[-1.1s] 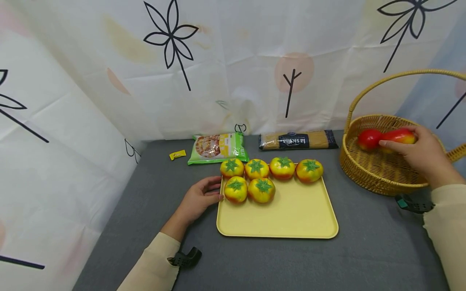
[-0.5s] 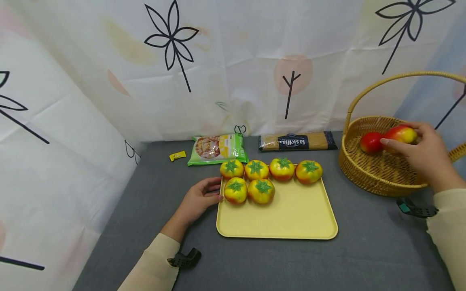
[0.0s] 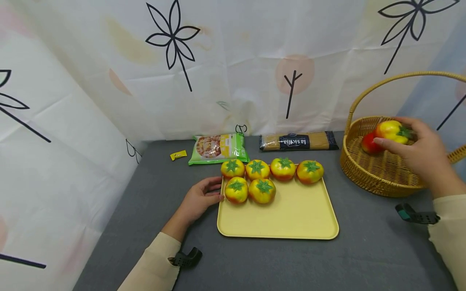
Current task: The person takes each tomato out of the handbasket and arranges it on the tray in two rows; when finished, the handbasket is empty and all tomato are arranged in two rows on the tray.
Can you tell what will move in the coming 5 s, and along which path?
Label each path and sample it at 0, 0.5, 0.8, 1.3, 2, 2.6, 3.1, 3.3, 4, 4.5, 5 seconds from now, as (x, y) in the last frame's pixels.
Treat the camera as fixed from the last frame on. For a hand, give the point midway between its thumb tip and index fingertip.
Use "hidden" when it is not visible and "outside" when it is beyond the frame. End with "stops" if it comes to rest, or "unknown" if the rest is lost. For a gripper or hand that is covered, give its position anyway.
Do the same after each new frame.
red and yellow tomato: (392, 133) (366, 141) (343, 153) (319, 169) (297, 186) (291, 192) stops
right hand: (389, 126) (360, 139) (339, 152) (316, 170) (294, 187) (287, 192) (286, 190) (287, 190) (302, 175) (328, 152) (365, 128)

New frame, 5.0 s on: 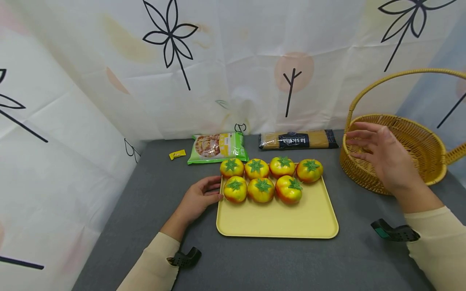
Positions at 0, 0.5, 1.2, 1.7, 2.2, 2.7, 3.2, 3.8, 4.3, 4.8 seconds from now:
red and yellow tomato: (375, 141) (375, 141) (375, 141) (371, 142) (376, 140) (378, 137) (384, 131) (370, 139) (350, 159) hidden
right hand: (365, 126) (388, 115) (389, 120) (366, 142) (374, 140) (376, 131) (383, 124) (369, 135) (347, 157) unknown

